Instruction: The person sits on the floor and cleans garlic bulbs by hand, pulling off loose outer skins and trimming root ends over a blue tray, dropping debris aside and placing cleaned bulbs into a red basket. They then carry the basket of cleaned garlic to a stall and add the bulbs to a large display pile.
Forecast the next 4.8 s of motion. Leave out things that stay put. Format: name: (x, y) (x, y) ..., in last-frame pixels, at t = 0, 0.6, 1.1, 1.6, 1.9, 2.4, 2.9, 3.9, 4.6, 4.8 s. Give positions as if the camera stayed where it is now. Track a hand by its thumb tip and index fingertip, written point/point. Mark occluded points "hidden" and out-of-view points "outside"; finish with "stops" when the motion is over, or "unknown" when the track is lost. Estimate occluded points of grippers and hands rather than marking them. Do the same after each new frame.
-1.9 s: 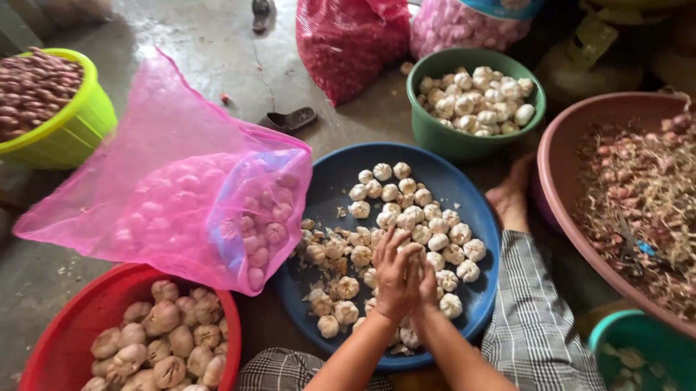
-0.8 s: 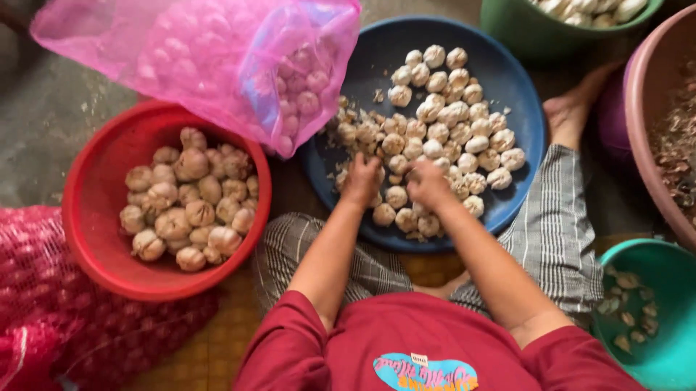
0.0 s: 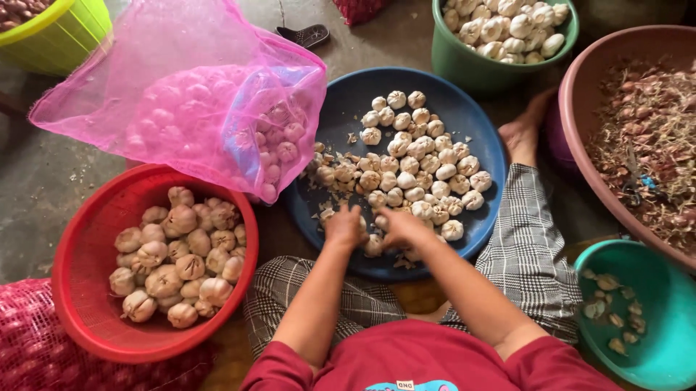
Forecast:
handful of garlic bulbs: (372, 230) (398, 209) (457, 137) hidden hidden hidden hidden hidden hidden hidden
handful of garlic bulbs: hidden hidden hidden hidden hidden (366, 213) (382, 196) (405, 192) (410, 215) (432, 172)
left hand: (363, 234)/(359, 213) (385, 196)/(380, 182) (394, 170)/(398, 162) (379, 257)/(383, 245) (371, 258)/(373, 232) (371, 216)/(368, 205) (381, 214)/(379, 198) (381, 185)/(371, 166) (431, 224)/(446, 207) (406, 204)/(408, 183)
right hand: (377, 247)/(373, 214) (418, 196)/(392, 192) (494, 135)/(469, 121) (431, 191)/(419, 170) (420, 196)/(414, 194) (393, 187)/(391, 175) (390, 193)/(389, 174) (437, 180)/(407, 176) (428, 197)/(402, 192) (463, 163)/(435, 152)

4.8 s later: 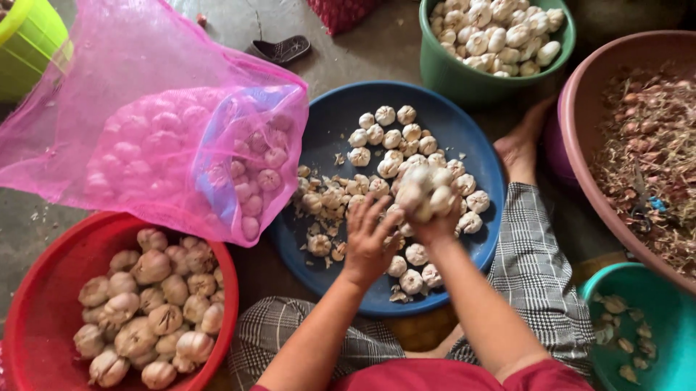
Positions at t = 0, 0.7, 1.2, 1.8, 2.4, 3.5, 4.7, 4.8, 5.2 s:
left hand: (400, 234)/(401, 213) (340, 250)/(335, 225) (387, 219)/(376, 220) (370, 209)/(381, 218) (382, 218)/(380, 218) (395, 211)/(394, 216) (392, 210)/(395, 222) (394, 211)/(396, 223) (407, 211)/(408, 202)
right hand: (458, 182)/(428, 170) (411, 200)/(419, 183) (383, 245)/(386, 231) (387, 233)/(386, 230) (476, 43)/(527, 8) (402, 234)/(397, 223) (395, 237)/(396, 235) (393, 234)/(395, 235) (411, 222)/(406, 206)

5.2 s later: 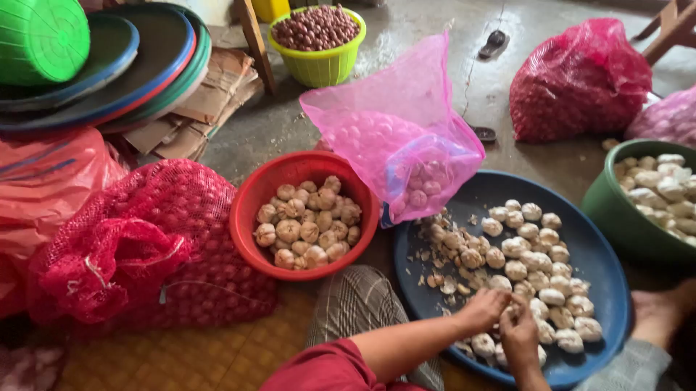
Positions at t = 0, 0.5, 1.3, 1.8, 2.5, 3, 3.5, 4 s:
handful of garlic bulbs: hidden (491, 345) (487, 343) (490, 321) hidden hidden hidden hidden
handful of garlic bulbs: hidden hidden hidden hidden (478, 283) (502, 338) (498, 335) (497, 322)
left hand: (510, 294)/(512, 291) (464, 355)/(481, 341) (472, 354)/(486, 337) (472, 285)/(490, 299) (483, 291)/(483, 270) (479, 341)/(490, 335) (479, 341)/(498, 316) (486, 311)/(496, 287)
right hand: (505, 309)/(508, 294) (519, 320)/(514, 327) (495, 356)/(504, 335) (513, 326)/(499, 318) (569, 265)/(560, 258) (499, 356)/(517, 327) (493, 341)/(499, 318) (506, 318)/(499, 299)

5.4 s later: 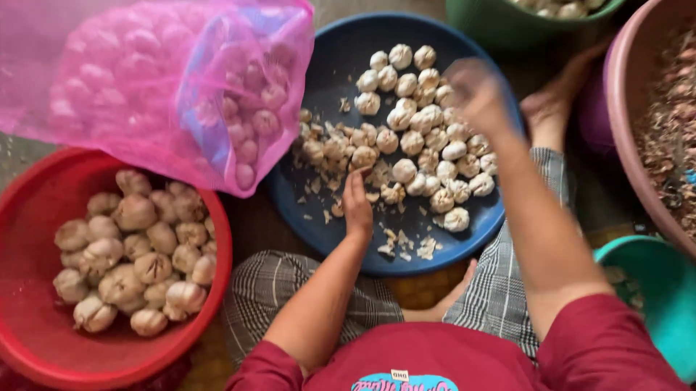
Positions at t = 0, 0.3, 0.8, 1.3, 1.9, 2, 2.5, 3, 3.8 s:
handful of garlic bulbs: hidden hidden (379, 201) (389, 201) (380, 185) (377, 188) (387, 185) (402, 175) hidden
left hand: (356, 176)/(369, 170) (373, 176)/(375, 171) (368, 180)/(374, 175) (379, 180)/(386, 173) (369, 166)/(368, 154) (373, 172)/(373, 159) (387, 175)/(388, 157) (389, 179)/(385, 150) (355, 172)/(365, 160)
right hand: (452, 100)/(452, 66) (406, 192)/(392, 167) (394, 156)/(378, 136) (390, 133)/(392, 109) (400, 177)/(378, 167) (390, 180)/(370, 169) (394, 174)/(367, 175) (425, 160)/(395, 156) (446, 117)/(441, 101)

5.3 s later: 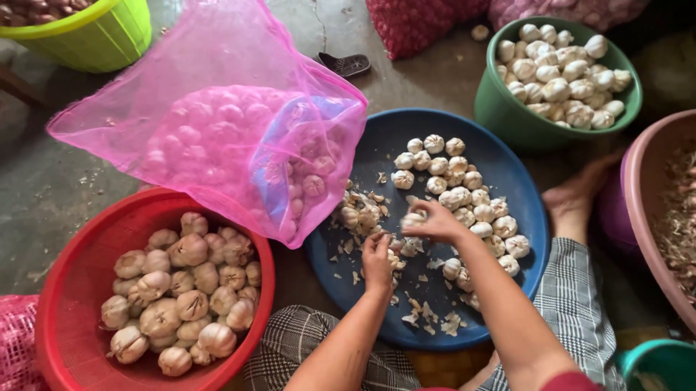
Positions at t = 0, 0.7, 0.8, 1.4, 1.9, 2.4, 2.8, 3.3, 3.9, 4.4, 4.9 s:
handful of garlic bulbs: (405, 234) (422, 250) (425, 251) (517, 168) hidden hidden hidden hidden hidden hidden hidden
handful of garlic bulbs: hidden hidden hidden hidden hidden (455, 277) (445, 283) (416, 275) (424, 274) (423, 264) (408, 262)
left hand: (385, 234)/(387, 230) (417, 249)/(416, 238) (419, 251)/(420, 239) (398, 251)/(390, 247) (419, 265)/(413, 254) (428, 278)/(425, 265) (427, 264)/(438, 267) (418, 257)/(417, 250) (409, 255)/(430, 262) (398, 243)/(432, 241) (391, 244)/(416, 243)
right hand: (404, 234)/(407, 214) (445, 242)/(413, 240) (450, 242)/(417, 238) (557, 170)/(522, 190) (488, 229)/(490, 209) (460, 300)/(467, 264) (454, 277)/(451, 259) (483, 260)/(466, 239) (431, 297)/(420, 264) (463, 236)/(450, 215) (469, 247)/(465, 241)

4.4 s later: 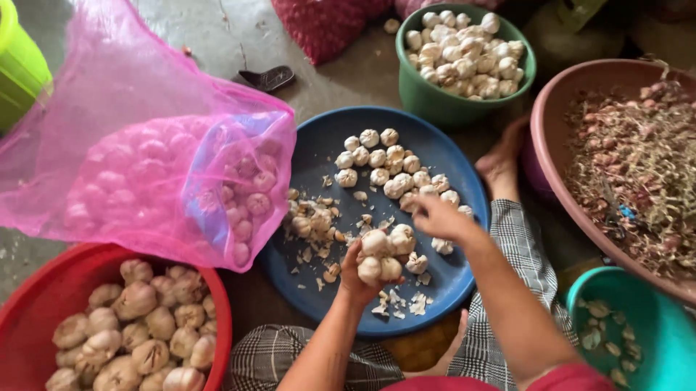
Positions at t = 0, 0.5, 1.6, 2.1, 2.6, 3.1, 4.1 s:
handful of garlic bulbs: (382, 255) (369, 256) (370, 252) (386, 254) (386, 265) (393, 247) hidden
left hand: (354, 241)/(386, 231) (349, 244)/(373, 237) (344, 236)/(371, 227) (371, 243)/(368, 228) (374, 243)/(366, 223) (342, 239)/(352, 221) (339, 242)/(339, 237)
right hand: (414, 220)/(399, 204) (422, 229)/(418, 224) (442, 260)/(447, 239) (410, 235)/(385, 230) (401, 241)/(370, 234) (423, 226)/(385, 226) (437, 175)/(428, 164)

